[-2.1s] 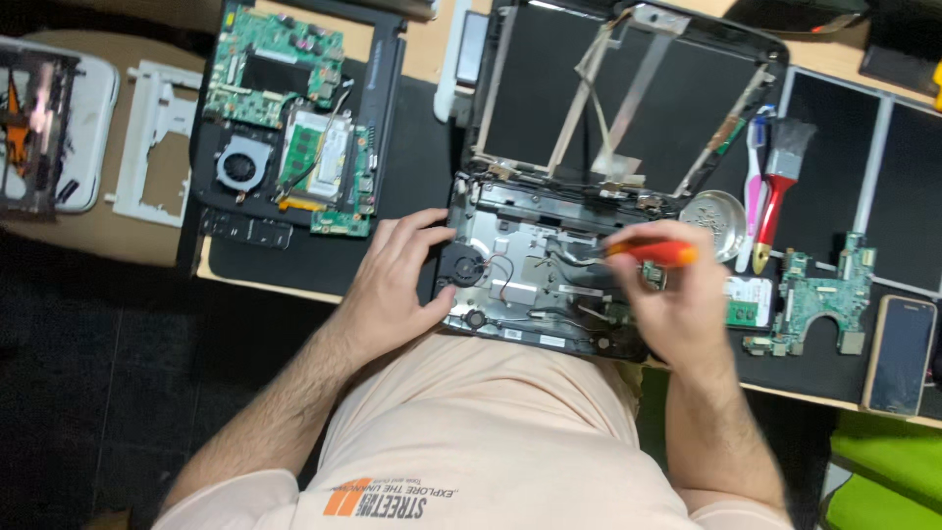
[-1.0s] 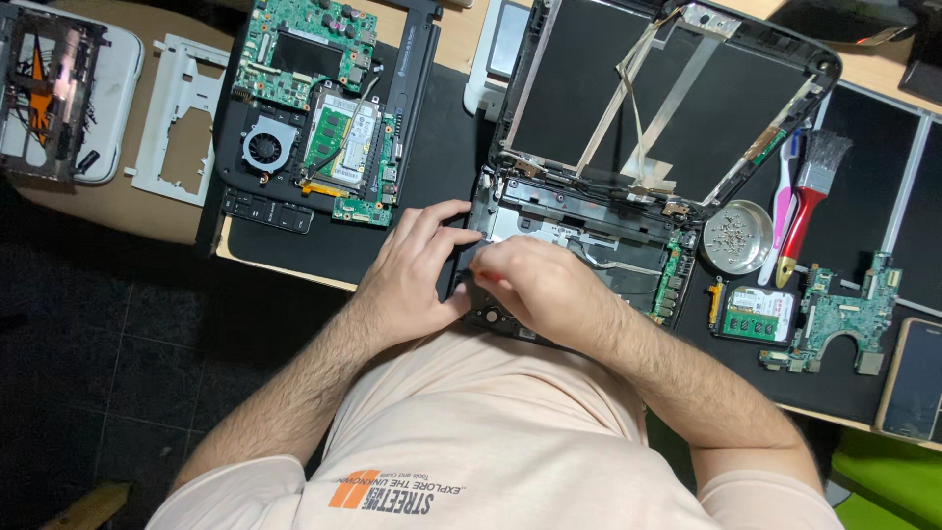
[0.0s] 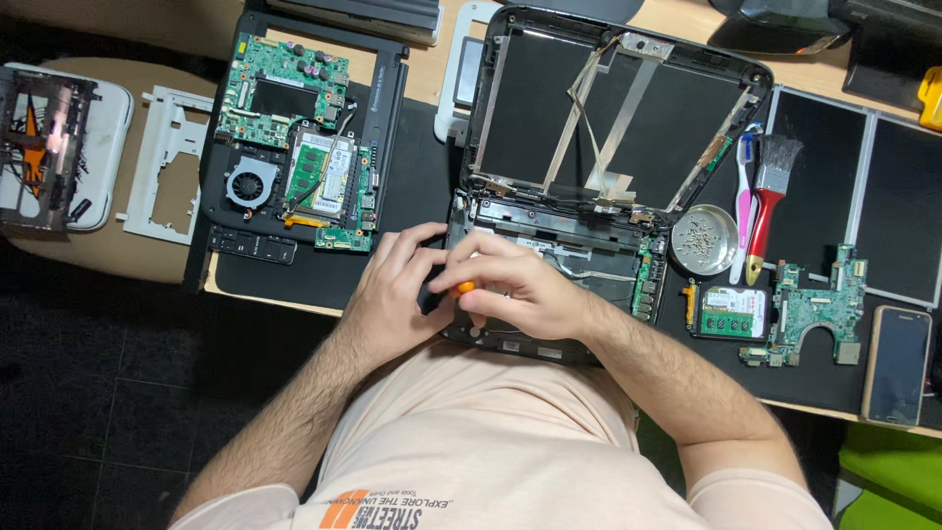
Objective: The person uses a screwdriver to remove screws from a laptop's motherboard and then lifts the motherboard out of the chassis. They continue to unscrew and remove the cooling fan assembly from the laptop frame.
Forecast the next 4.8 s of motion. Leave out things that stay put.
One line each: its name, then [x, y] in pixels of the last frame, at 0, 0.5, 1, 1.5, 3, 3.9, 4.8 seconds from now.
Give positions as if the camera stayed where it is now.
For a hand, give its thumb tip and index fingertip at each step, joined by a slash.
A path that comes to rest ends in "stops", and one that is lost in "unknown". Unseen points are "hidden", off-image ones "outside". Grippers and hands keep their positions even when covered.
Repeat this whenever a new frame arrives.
right hand: [463, 299]/[443, 294] [460, 311]/[444, 280] [457, 304]/[445, 298] [472, 291]/[438, 286] [457, 300]/[437, 296] [454, 317]/[448, 284] [458, 312]/[447, 275]

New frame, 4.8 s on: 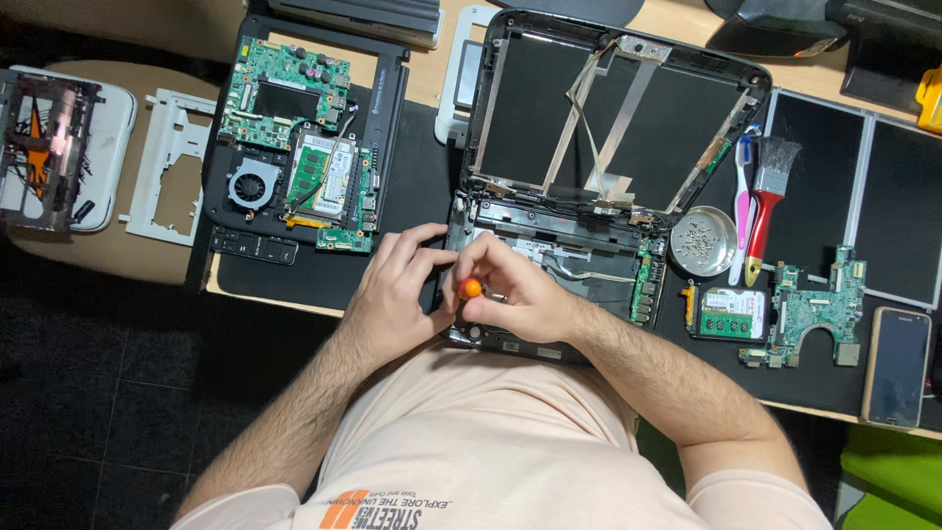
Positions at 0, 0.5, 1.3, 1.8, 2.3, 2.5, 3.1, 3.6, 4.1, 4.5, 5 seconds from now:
orange-handled screwdriver: [469, 290] [473, 266] [456, 268] [570, 320] [616, 331] [610, 328] [606, 328] [607, 331] [609, 360] [657, 302] [729, 277]
left hand: [447, 304]/[454, 257] [447, 299]/[455, 260] [439, 287]/[428, 280] [460, 296]/[453, 296] [458, 290]/[456, 279] [454, 291]/[456, 282] [455, 287]/[454, 281] [464, 291]/[454, 275] [571, 331]/[558, 335] [549, 307]/[546, 318] [468, 309]/[469, 255]
right hand: [457, 313]/[447, 276] [473, 268]/[453, 261] [456, 277]/[441, 270] [566, 328]/[551, 320] [624, 331]/[596, 324] [616, 327]/[590, 320] [611, 325]/[587, 317] [616, 328]/[590, 320] [576, 339]/[573, 340] [637, 292]/[636, 289] [702, 260]/[707, 250]

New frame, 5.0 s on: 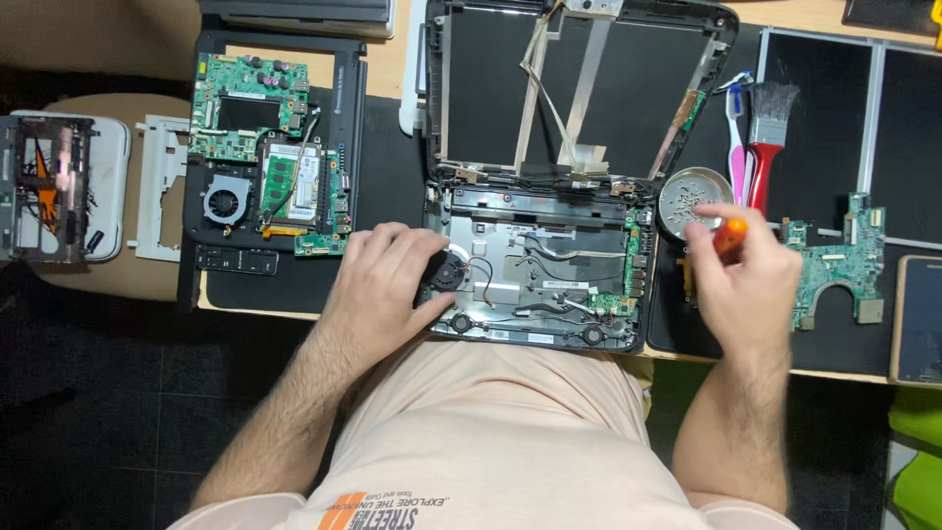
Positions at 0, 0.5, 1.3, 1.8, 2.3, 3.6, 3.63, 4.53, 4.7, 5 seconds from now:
orange-handled screwdriver: [726, 238] [662, 283] [653, 281] [661, 282] [660, 283] [703, 312] [707, 312] [922, 279] [922, 277] [922, 294]
black cooling fan with metal plate: [484, 275] [485, 275] [481, 275] [479, 275] [466, 279] [573, 294] [576, 293] [845, 203] [841, 202] [846, 193]
left hand: [451, 300]/[444, 244] [432, 288]/[438, 255] [433, 288]/[423, 255] [438, 291]/[420, 249] [427, 306]/[381, 272] [527, 315]/[533, 302] [531, 316]/[538, 302] [568, 354]/[574, 333] [566, 356]/[570, 334] [545, 351]/[534, 358]
right hand: [695, 224]/[699, 212] [645, 272]/[627, 290] [627, 275]/[622, 292] [637, 274]/[631, 292] [625, 282]/[626, 309] [626, 315]/[676, 331] [630, 318]/[680, 333] [841, 254]/[883, 283] [845, 249]/[887, 276] [840, 259]/[881, 296]

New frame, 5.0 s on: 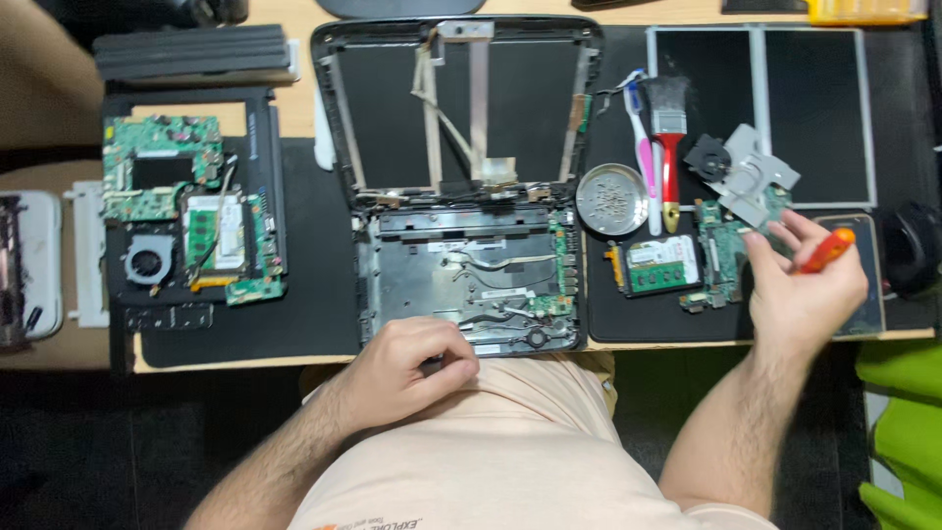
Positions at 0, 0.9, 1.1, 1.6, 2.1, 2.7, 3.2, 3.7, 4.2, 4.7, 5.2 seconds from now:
orange-handled screwdriver: [824, 253] [627, 324] [629, 320] [617, 321] [603, 321] [616, 322] [552, 312] [553, 307] [544, 313] [533, 325] [520, 331]
left hand: [476, 362]/[467, 371] outside/[481, 525] [465, 408]/[443, 354] [423, 353]/[409, 353] [416, 345]/[408, 346] [491, 307]/[484, 307] [484, 302]/[480, 306] [487, 314]/[478, 315] [489, 313]/[478, 314] stops
right hand: [751, 231]/[790, 261] [591, 309]/[614, 333] [583, 311]/[596, 290] [574, 309]/[604, 333] [560, 313]/[590, 331] [587, 309]/[596, 332] [524, 317]/[551, 292] [537, 305]/[569, 280] [526, 306]/[552, 287] [520, 334]/[534, 308] [511, 336]/[533, 323]

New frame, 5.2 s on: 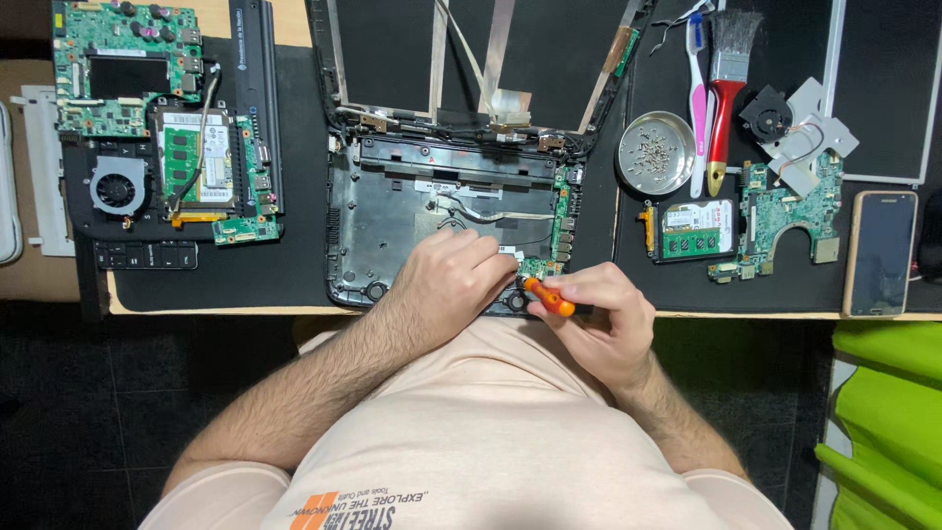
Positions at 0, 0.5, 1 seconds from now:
right hand: [536, 299]/[564, 289] [550, 327]/[546, 299] [573, 287]/[545, 268]

